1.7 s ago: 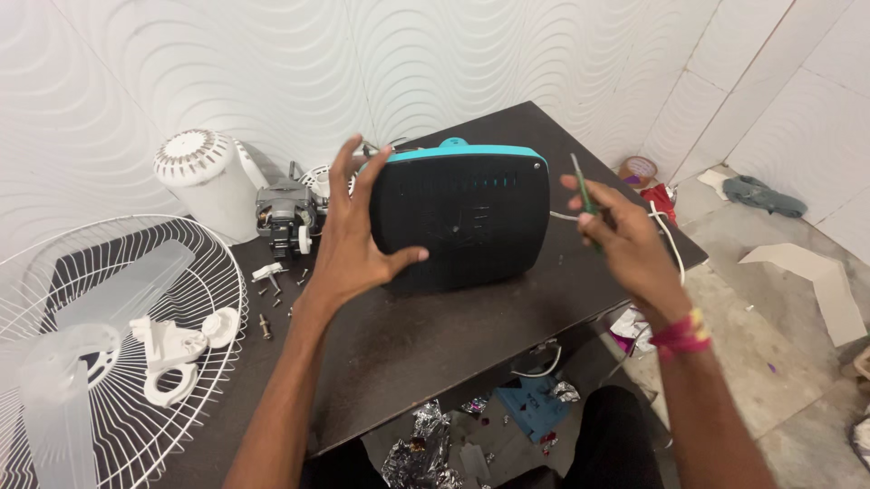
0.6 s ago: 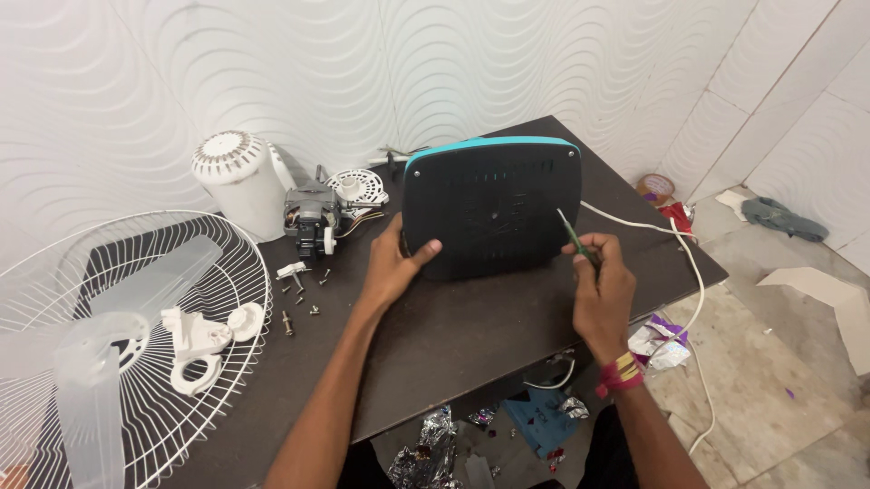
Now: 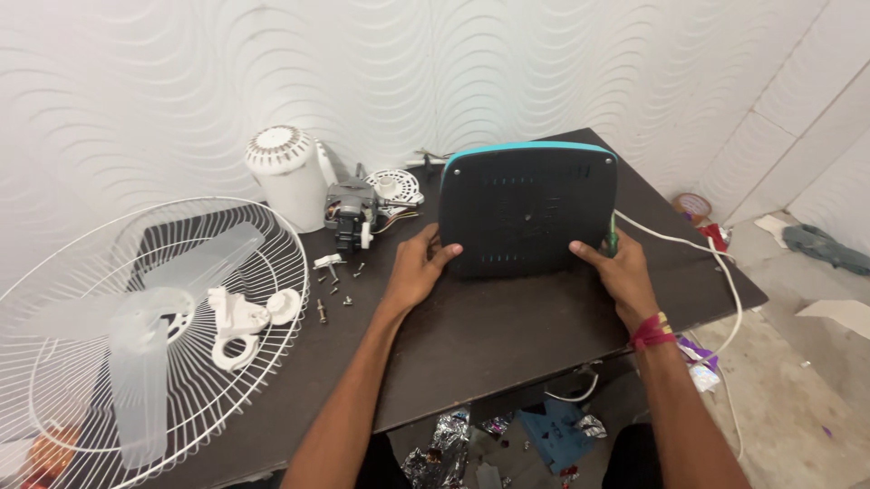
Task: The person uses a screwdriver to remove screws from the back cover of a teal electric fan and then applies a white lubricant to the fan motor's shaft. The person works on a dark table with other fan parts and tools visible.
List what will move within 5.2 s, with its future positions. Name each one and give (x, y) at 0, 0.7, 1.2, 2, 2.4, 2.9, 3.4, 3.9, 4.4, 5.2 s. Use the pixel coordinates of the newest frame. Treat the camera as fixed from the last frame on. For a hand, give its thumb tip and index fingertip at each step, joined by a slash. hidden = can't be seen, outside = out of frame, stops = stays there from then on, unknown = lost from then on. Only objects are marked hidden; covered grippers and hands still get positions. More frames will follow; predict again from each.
left hand: (461, 245)/(450, 239) (330, 285)/(342, 274) (340, 270)/(344, 264) (328, 272)/(330, 264) (331, 278)/(329, 266) (328, 269)/(328, 262) (325, 267)/(328, 260) (357, 255)/(359, 245) (424, 259)/(420, 251) (456, 305)/(477, 297)

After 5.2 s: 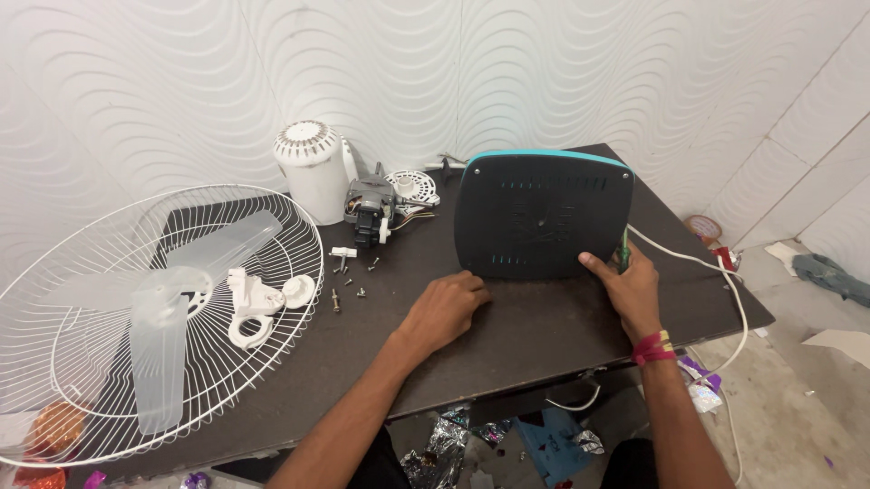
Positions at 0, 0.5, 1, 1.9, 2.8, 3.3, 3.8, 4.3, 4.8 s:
teal fan base with black cover: (542, 219) (542, 217) (542, 217) (549, 224) (562, 227) stops
green-handled screwdriver: (625, 249) (640, 249) (495, 291) (514, 276) (514, 286) (496, 297) (501, 294) (497, 298) (496, 305)
left hand: (467, 306)/(487, 299) (475, 269)/(471, 261) (484, 278)/(480, 274) (468, 261)/(464, 239) (485, 274)/(479, 250) (488, 279)/(482, 255) (487, 280)/(480, 257) stops
right hand: (583, 257)/(599, 238) (626, 238)/(635, 259) (482, 299)/(488, 271) (496, 287)/(497, 278) (502, 286)/(503, 280) (499, 290)/(511, 295) (499, 294)/(513, 292) (499, 292)/(513, 300) (500, 296)/(510, 299)

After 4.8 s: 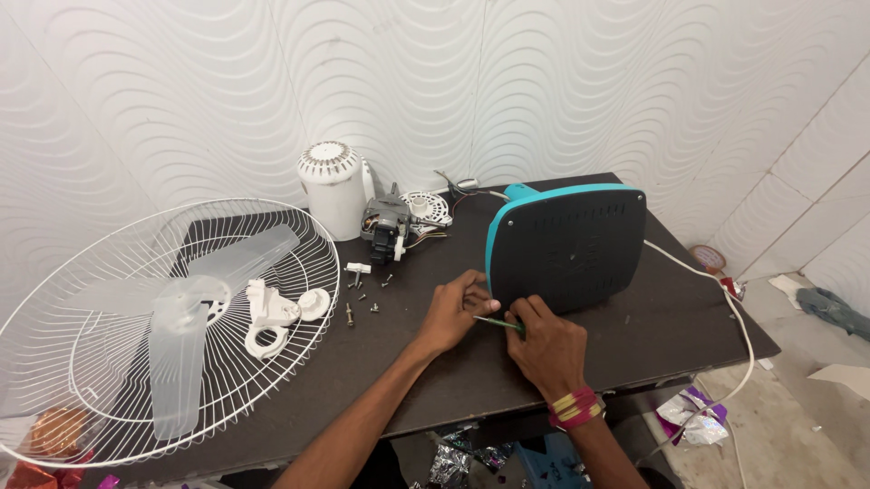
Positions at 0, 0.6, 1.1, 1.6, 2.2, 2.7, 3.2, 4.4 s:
green-handled screwdriver: (504, 323) (540, 301) (542, 351) (539, 349) (538, 343) (541, 348) (532, 340) (535, 343)
right hand: (509, 315)/(518, 318) (542, 306)/(554, 295) (546, 361)/(549, 350) (541, 354)/(545, 346) (542, 355)/(548, 340) (539, 355)/(550, 347) (540, 343)/(547, 334) (536, 345)/(545, 347)

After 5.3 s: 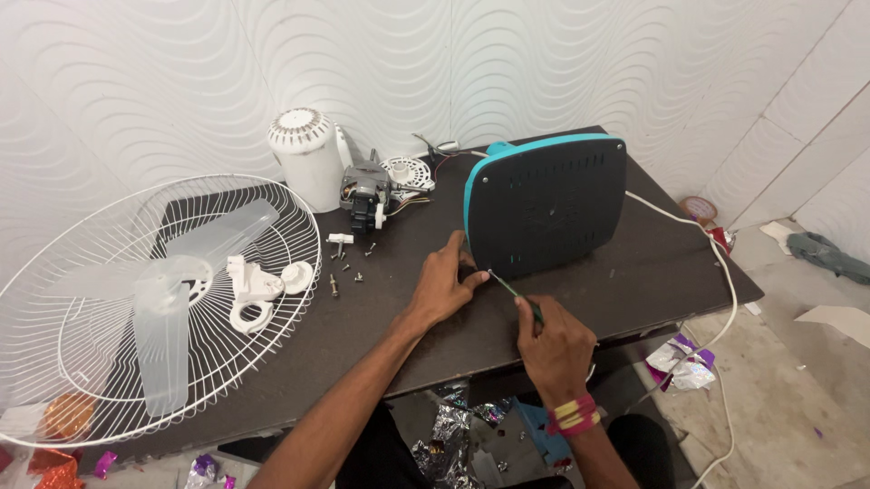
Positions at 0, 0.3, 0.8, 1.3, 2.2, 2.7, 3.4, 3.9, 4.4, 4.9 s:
small silver screw: (491, 270) (489, 270) (489, 268) (489, 270) (487, 270) (489, 269) (470, 262) (470, 262) (470, 262) hidden
left hand: (486, 275)/(469, 244) (486, 274)/(470, 239) (484, 274)/(470, 245) (485, 272)/(467, 249) (484, 272)/(467, 247) (485, 272)/(470, 244) (460, 264)/(441, 225) (366, 263)/(360, 255) (423, 241)/(417, 238) (502, 277)/(494, 269)
right hand: (521, 300)/(530, 302) (521, 293)/(533, 302) (522, 298)/(527, 291) (514, 299)/(522, 306) (516, 294)/(528, 297) (521, 291)/(515, 322) (516, 288)/(513, 300) (508, 299)/(509, 304) (501, 298)/(508, 281) (501, 282)/(502, 269)

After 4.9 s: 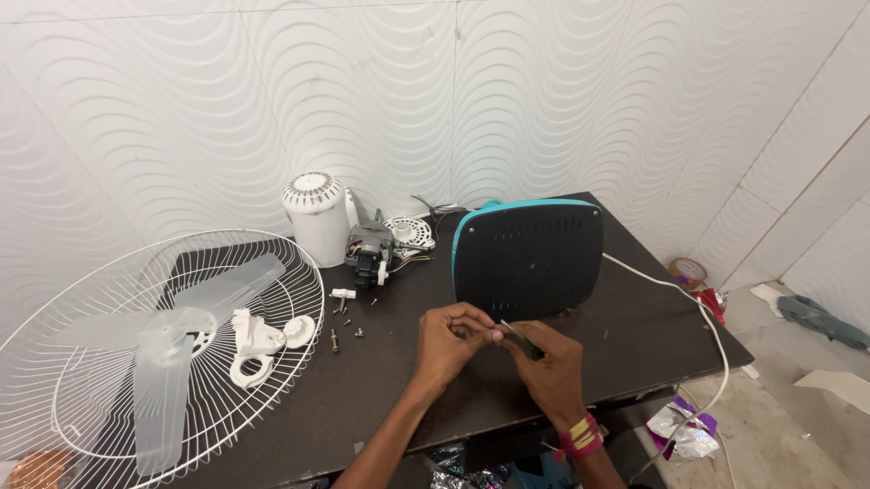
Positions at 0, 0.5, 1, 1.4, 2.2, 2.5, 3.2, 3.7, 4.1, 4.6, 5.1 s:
teal fan base with black cover: (529, 262) (529, 262) (524, 262) (501, 256) (477, 243) (471, 244) (470, 242) (474, 244) (481, 246) (485, 246) (473, 243)
green-handled screwdriver: (519, 340) (594, 305) (592, 289) (567, 296) (580, 288) (572, 301) (557, 309) (557, 305) (540, 310) (535, 306) (570, 304)
small silver screw: hidden hidden hidden (429, 291) (402, 282) stops
left hand: (499, 332)/(492, 324) (491, 323)/(472, 325) (466, 312)/(451, 294) (454, 299)/(429, 267) (477, 298)/(477, 295) (474, 296)/(478, 294) (474, 297)/(476, 295) (477, 298)/(476, 293) (481, 302)/(474, 289) (481, 303)/(476, 292) (475, 298)/(475, 300)
right hand: (499, 338)/(499, 325) (575, 306)/(583, 299) (575, 297)/(572, 295) (546, 308)/(544, 303) (554, 292)/(554, 284) (543, 305)/(543, 296) (532, 307)/(535, 304) (532, 305)/(538, 300) (536, 307)/(543, 309) (535, 303)/(543, 315) (567, 312)/(575, 307)

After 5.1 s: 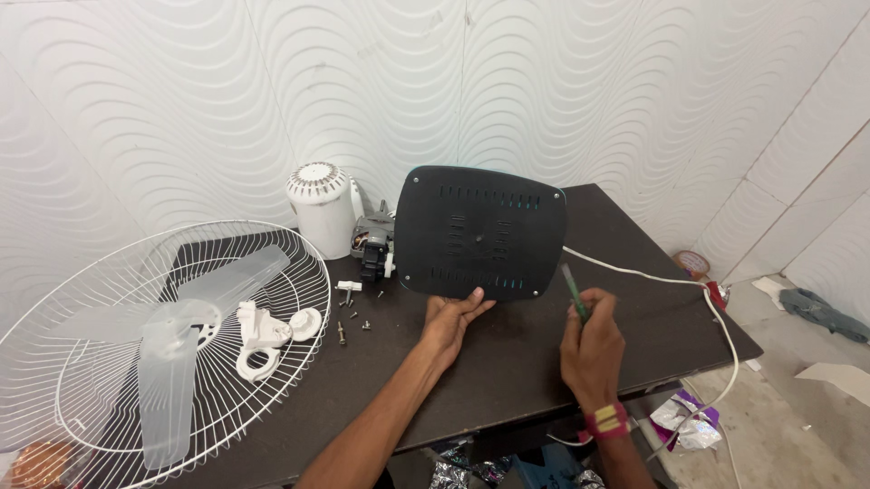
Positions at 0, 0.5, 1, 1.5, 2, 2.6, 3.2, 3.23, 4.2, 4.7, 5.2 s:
teal fan base with black cover: (478, 234) (482, 231) (487, 232) (486, 233) (486, 233) (494, 235) stops
green-handled screwdriver: (576, 296) (566, 326) (565, 324) (561, 322) (560, 324) (553, 331) (559, 321) (561, 322) (552, 319) stops
small silver screw: (406, 277) (407, 272) (411, 270) (409, 272) (410, 271) (418, 270) (424, 271) stops
left hand: (480, 289)/(479, 291) (481, 285)/(479, 276) (482, 287)/(481, 283) (482, 287)/(478, 277) (481, 288)/(479, 279) (484, 288)/(475, 276) (487, 290)/(477, 283) (486, 290)/(476, 282) (482, 284)/(470, 278) stops
right hand: (573, 304)/(581, 299) (557, 321)/(567, 313) (558, 323)/(566, 316) (555, 323)/(561, 316) (552, 324)/(559, 317) (546, 322)/(565, 337) (551, 311)/(568, 320) (550, 314)/(568, 321) (558, 321)/(568, 332) (555, 324)/(563, 318) (553, 316)/(562, 323)

